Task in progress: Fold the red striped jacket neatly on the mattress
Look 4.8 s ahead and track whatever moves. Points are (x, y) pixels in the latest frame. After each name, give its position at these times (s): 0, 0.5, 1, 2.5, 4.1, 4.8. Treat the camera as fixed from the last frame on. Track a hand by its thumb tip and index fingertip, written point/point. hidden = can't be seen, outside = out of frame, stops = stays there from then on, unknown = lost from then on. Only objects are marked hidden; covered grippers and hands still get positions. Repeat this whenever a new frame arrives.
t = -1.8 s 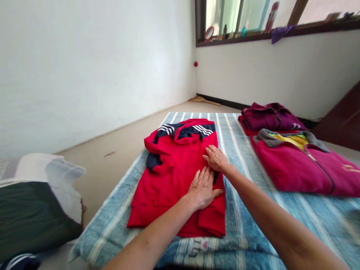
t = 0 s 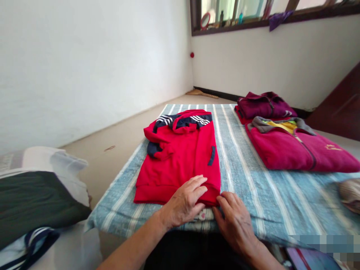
left hand: (204, 205)/(209, 193) (211, 199)/(216, 196) (212, 197)/(217, 195) (209, 197)/(215, 198) (206, 154)/(207, 154) (207, 149)/(210, 148)

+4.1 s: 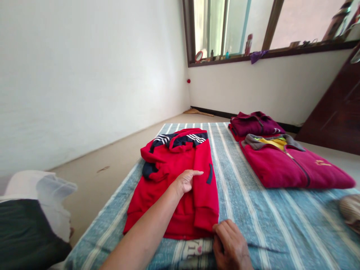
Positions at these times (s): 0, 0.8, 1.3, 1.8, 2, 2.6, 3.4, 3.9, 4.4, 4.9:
left hand: (204, 174)/(205, 173) (204, 168)/(208, 167) (204, 167)/(210, 168) (207, 176)/(210, 176) (208, 178)/(211, 177) (208, 189)/(208, 185) (205, 198)/(198, 180) (202, 197)/(197, 181) (201, 192)/(196, 178) (201, 179)/(196, 171)
right hand: (222, 235)/(213, 240) (222, 235)/(213, 238) (221, 236)/(213, 240) (221, 236)/(213, 240) (221, 237)/(213, 242) (220, 236)/(214, 243) (218, 224)/(209, 222) (198, 230)/(201, 199) (195, 233)/(201, 197) (195, 231)/(201, 198)

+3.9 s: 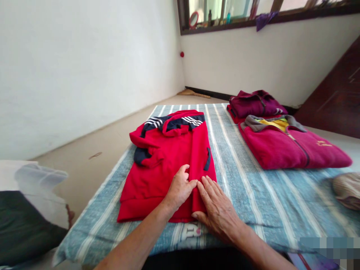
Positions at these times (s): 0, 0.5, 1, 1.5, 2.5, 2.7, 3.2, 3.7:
red jacket with navy panels and white stripes: (169, 160) (176, 161) (175, 157) (175, 150) (170, 140) stops
left hand: (197, 182)/(191, 166) (195, 177)/(190, 163) (196, 164)/(190, 156) (197, 159)/(191, 160) (189, 137)/(188, 138) (189, 136)/(188, 135) (194, 129)/(194, 128) (203, 128)/(200, 124)
right hand: (194, 213)/(196, 184) (190, 216)/(196, 182) (191, 215)/(196, 183) (187, 209)/(196, 174) (183, 160)/(189, 147) stops

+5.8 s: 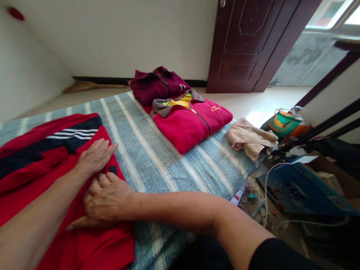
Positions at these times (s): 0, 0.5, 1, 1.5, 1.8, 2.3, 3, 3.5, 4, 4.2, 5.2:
red jacket with navy panels and white stripes: (55, 186) (52, 191) (52, 191) (52, 191) (52, 191) (52, 191) (6, 251) outside outside outside outside
left hand: (111, 150)/(114, 147) (106, 155)/(107, 149) (109, 156)/(110, 151) unknown
right hand: (57, 237)/(92, 191) (64, 234)/(93, 193) (64, 234)/(93, 193) (59, 237)/(92, 196) (55, 240)/(90, 199) (64, 236)/(87, 215) (109, 163)/(117, 164) (112, 165)/(116, 167) (111, 164)/(114, 167) (111, 164)/(114, 168) (102, 160)/(112, 169)

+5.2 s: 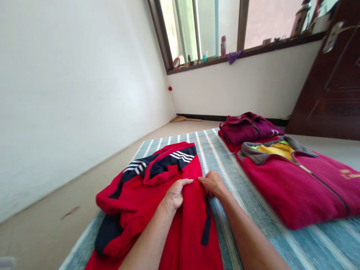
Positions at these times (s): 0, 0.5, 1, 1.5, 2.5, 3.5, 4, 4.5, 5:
red jacket with navy panels and white stripes: (160, 208) (159, 209) (159, 210) (160, 211) (156, 218) (158, 219) (158, 220) (159, 220) (160, 226)
left hand: (194, 182)/(197, 180) (192, 181)/(198, 181) (194, 181)/(200, 182) (197, 192)/(199, 187) (196, 196)/(199, 191) (196, 196)/(198, 192) (196, 200)/(199, 194) (196, 201)/(200, 197) (199, 217)/(198, 207)
right hand: (200, 177)/(204, 189) (200, 178)/(204, 185) (200, 181)/(203, 188) (201, 182)/(204, 187) (200, 186)/(206, 192) (203, 189)/(208, 192) (201, 191)/(206, 190) stops

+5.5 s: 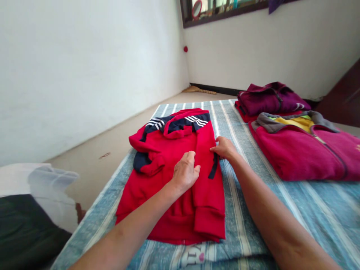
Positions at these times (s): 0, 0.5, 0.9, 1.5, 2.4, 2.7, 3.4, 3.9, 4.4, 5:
red jacket with navy panels and white stripes: (174, 167) (173, 170) (172, 170) (173, 165) (173, 159) (173, 159) (172, 159) (172, 158) (173, 161) (174, 165)
left hand: (200, 168)/(199, 158) (222, 206)/(214, 180) (220, 205)/(213, 180) (199, 163)/(202, 161) (194, 132)/(197, 131) (193, 135)/(198, 132) (196, 140)/(198, 138) (197, 142)/(200, 141) (204, 149)/(207, 144) (204, 148)/(207, 142)
right hand: (211, 150)/(215, 143) (200, 152)/(204, 148) (198, 156)/(201, 149) (197, 167)/(194, 158) (181, 182)/(185, 165) (181, 181)/(185, 165) (181, 180)/(186, 164) (181, 181)/(186, 163) (199, 156)/(195, 160) (196, 132)/(195, 136)

